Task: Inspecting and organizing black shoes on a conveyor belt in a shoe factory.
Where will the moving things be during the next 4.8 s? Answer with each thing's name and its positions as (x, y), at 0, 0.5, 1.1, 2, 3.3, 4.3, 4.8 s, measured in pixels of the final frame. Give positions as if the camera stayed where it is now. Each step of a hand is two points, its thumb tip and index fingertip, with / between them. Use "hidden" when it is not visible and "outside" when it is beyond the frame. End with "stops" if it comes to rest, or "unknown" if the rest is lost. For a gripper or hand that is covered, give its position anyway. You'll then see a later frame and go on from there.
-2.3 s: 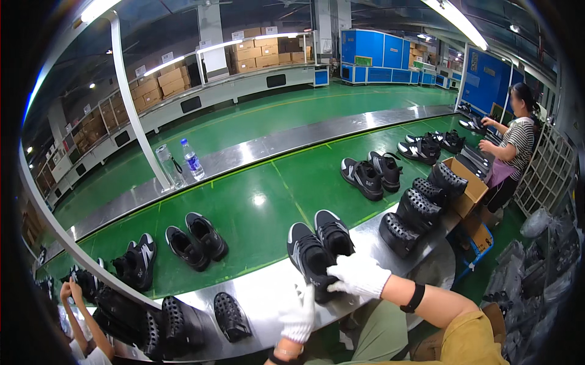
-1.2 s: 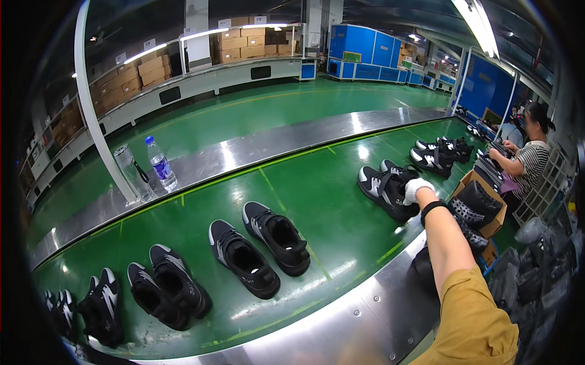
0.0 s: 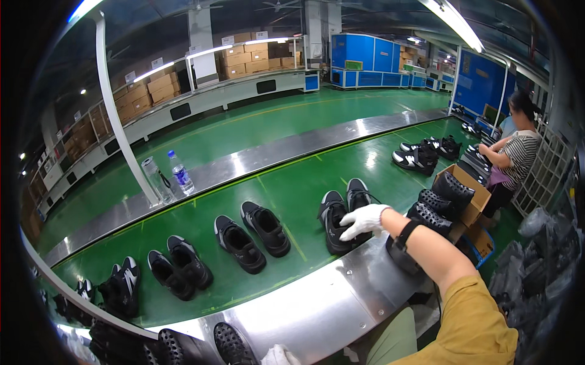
black and grey sneaker: (335, 222) (326, 281) (333, 304) (353, 315) stops
black and grey sneaker: (360, 203) (365, 257) (377, 298) (377, 298) (353, 295) (349, 291) (357, 299)
black perforated shoe insert: (400, 254) (400, 254) (405, 247) (350, 322) (378, 308) hidden hidden
left hand: (290, 350)/(282, 346) (298, 338)/(283, 330) (348, 334)/(340, 324) (340, 307)/(323, 284) (353, 292)/(348, 284) (353, 295)/(337, 280) (362, 314)/(345, 289)
right hand: (343, 239)/(345, 226) (343, 294)/(346, 282) (423, 257)/(414, 251) (383, 337)/(377, 310) (382, 314)/(388, 288) (358, 299)/(359, 289) (369, 305)/(366, 299)

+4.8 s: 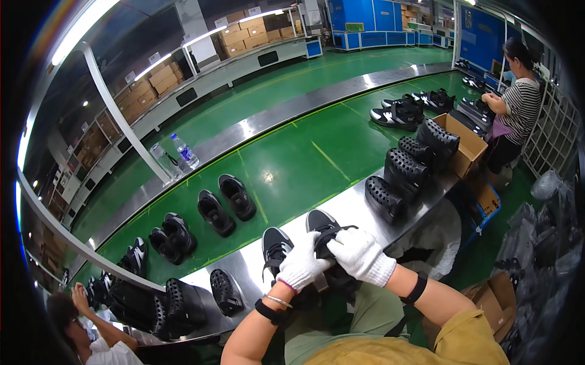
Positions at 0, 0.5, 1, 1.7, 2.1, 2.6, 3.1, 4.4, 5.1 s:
black and grey sneaker: (278, 254) (278, 254) (278, 254) (278, 254) (278, 254) (278, 254) (278, 254) (277, 266) (280, 264)
black and grey sneaker: (329, 245) (331, 248) (327, 252) (326, 230) stops
black perforated shoe insert: (227, 292) (227, 292) (227, 292) (227, 292) (223, 290) (224, 284) (199, 297) hidden hidden
left hand: (334, 261)/(320, 236) (321, 258)/(323, 248) (311, 260)/(313, 251) (231, 291)/(219, 282) (216, 295)/(214, 294) (223, 295)/(218, 294) (190, 301)/(190, 291) (290, 258)/(290, 250) (297, 278)/(277, 259)
right hand: (337, 251)/(333, 244) (345, 236)/(342, 235) (345, 268)/(342, 262) (344, 254)/(344, 235) (236, 311)/(229, 293) (240, 304)/(238, 290) (221, 326)/(219, 297) (286, 276)/(296, 255) (302, 268)/(311, 253)

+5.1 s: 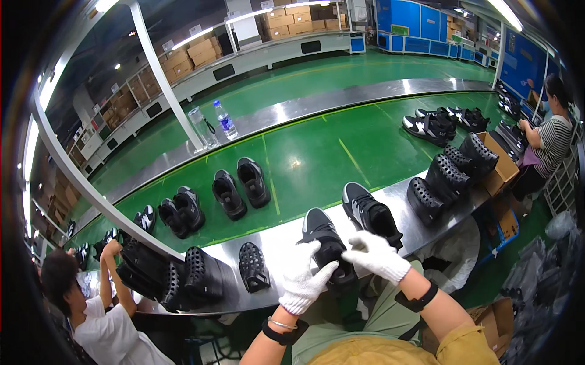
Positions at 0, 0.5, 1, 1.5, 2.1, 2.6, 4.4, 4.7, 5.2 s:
black and grey sneaker: (328, 246) (323, 238) (320, 249) (316, 247) (322, 243) (345, 210) (306, 193) stops
black and grey sneaker: (371, 215) (371, 215) (371, 215) (371, 215) (371, 215) (373, 209) (334, 183) stops
left hand: (340, 263)/(324, 241) (329, 253)/(333, 242) (310, 262)/(305, 251) (324, 276)/(321, 266) (324, 256)/(308, 235) (347, 232)/(335, 218) (341, 264)/(334, 260) stops
right hand: (342, 255)/(350, 241) (340, 240)/(337, 233) (338, 241)/(334, 235) (341, 242)/(337, 233) (347, 245)/(348, 233) (359, 262)/(364, 244) (357, 252)/(360, 240) (360, 251)/(363, 241) (362, 249)/(365, 242)

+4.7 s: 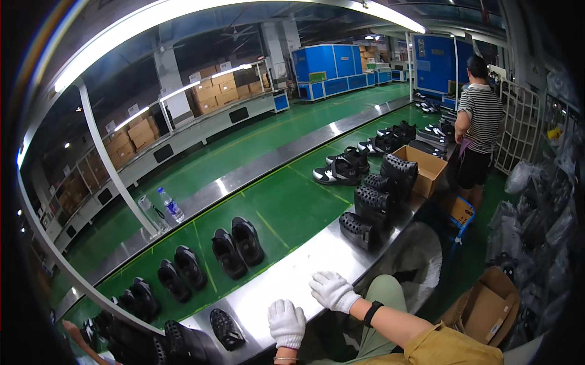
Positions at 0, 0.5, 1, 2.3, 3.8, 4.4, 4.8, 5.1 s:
left hand: (298, 308)/(292, 309) (297, 308)/(292, 309) (295, 310)/(291, 311) (295, 316)/(291, 306) (296, 317)/(292, 308) (299, 319)/(294, 308) (314, 304)/(308, 302) (342, 288)/(334, 282)
right hand: (314, 293)/(314, 284) (315, 291)/(315, 284) (313, 292)/(313, 284) (316, 296)/(314, 288) (332, 297)/(333, 286) (335, 296)/(335, 288) (340, 292)/(342, 284) (385, 283)/(387, 275)

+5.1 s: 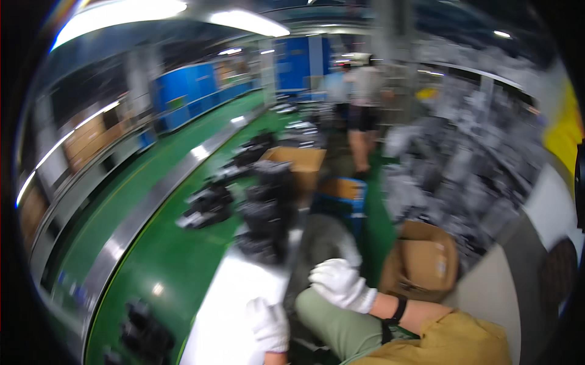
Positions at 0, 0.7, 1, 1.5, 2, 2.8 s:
small brown patterned handbag: (558, 274) (558, 274) (558, 270) (552, 267) (544, 253) (544, 248)
left hand: (277, 310)/(266, 309) (281, 304)/(263, 293) (281, 304)/(266, 294) (271, 301)/(260, 294) (271, 299)/(259, 292) (276, 302)/(260, 294)

